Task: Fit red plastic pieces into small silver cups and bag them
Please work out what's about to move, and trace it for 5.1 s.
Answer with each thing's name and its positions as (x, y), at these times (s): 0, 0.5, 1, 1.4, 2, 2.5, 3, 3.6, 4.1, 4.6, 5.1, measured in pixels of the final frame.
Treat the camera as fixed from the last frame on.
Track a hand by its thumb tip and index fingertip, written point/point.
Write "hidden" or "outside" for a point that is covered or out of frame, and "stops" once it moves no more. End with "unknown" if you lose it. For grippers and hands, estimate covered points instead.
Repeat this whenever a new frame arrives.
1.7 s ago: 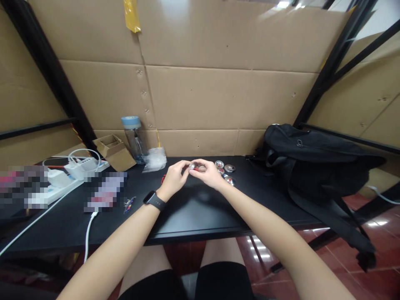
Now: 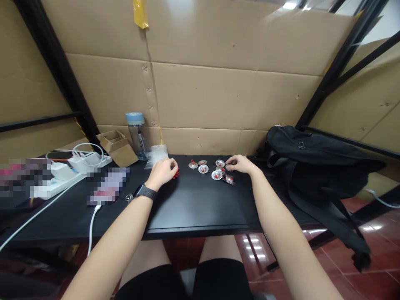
small silver cup: (222, 170) (202, 165) (201, 167) (227, 159) (229, 163) (231, 167) (231, 167) hidden hidden hidden hidden
small silver cup: (217, 175) (217, 175) (217, 175) (217, 175) (217, 173) (200, 171) (202, 165) (229, 166) (229, 167) (230, 167) hidden
small silver cup: (220, 163) (220, 163) (220, 163) (220, 163) (220, 163) (220, 163) (220, 163) (220, 163) (217, 164) (201, 165) (211, 158)
red plastic piece: (217, 175) (217, 175) (217, 175) (217, 175) (216, 174) (196, 169) (194, 167) hidden hidden hidden hidden
red plastic piece: hidden hidden hidden hidden hidden hidden hidden (220, 164) (209, 164) (195, 165) (188, 163)
left hand: (176, 167)/(176, 169) (192, 168)/(196, 167) (193, 169)/(195, 169) (171, 168)/(170, 170) (180, 170)/(181, 171) (196, 171)/(195, 171) (194, 167)/(193, 168) (173, 170)/(173, 171) (186, 173)/(186, 175) (194, 165)/(194, 165) (185, 162)/(186, 163)
right hand: (227, 169)/(226, 166) (203, 164)/(202, 165) (195, 176)/(193, 165) (224, 164)/(223, 155) (217, 180)/(213, 175) (198, 179)/(191, 169) (198, 172)/(201, 161) (229, 170)/(230, 166) (216, 164)/(212, 159) (196, 169)/(193, 161) (208, 164)/(207, 155)

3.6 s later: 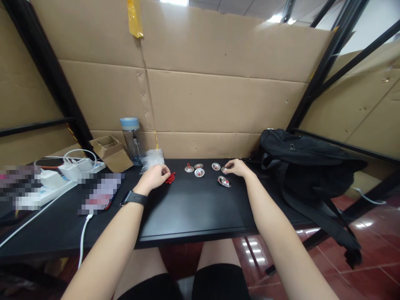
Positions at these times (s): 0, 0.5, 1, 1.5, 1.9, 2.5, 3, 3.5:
small silver cup: (216, 167) (213, 167) (197, 169) (206, 161) (226, 168) hidden hidden (224, 171)
small silver cup: (224, 182) (224, 182) (224, 182) (224, 182) (224, 182) (226, 181) (196, 172) (195, 175)
red plastic piece: (216, 167) (205, 168) (191, 169) (184, 167) hidden hidden hidden hidden
left hand: (169, 174)/(169, 176) (182, 177)/(183, 179) (190, 169)/(190, 169) (181, 166)/(182, 166) (168, 170)/(167, 172) (171, 171)/(170, 169) (197, 176)/(197, 173) (191, 178)/(189, 181)
right hand: (225, 173)/(226, 169) (212, 167)/(208, 162) (192, 173)/(189, 165) (204, 167)/(203, 158) (225, 172)/(225, 168) (226, 185)/(226, 182) (200, 173)/(202, 172) (193, 185)/(188, 169)

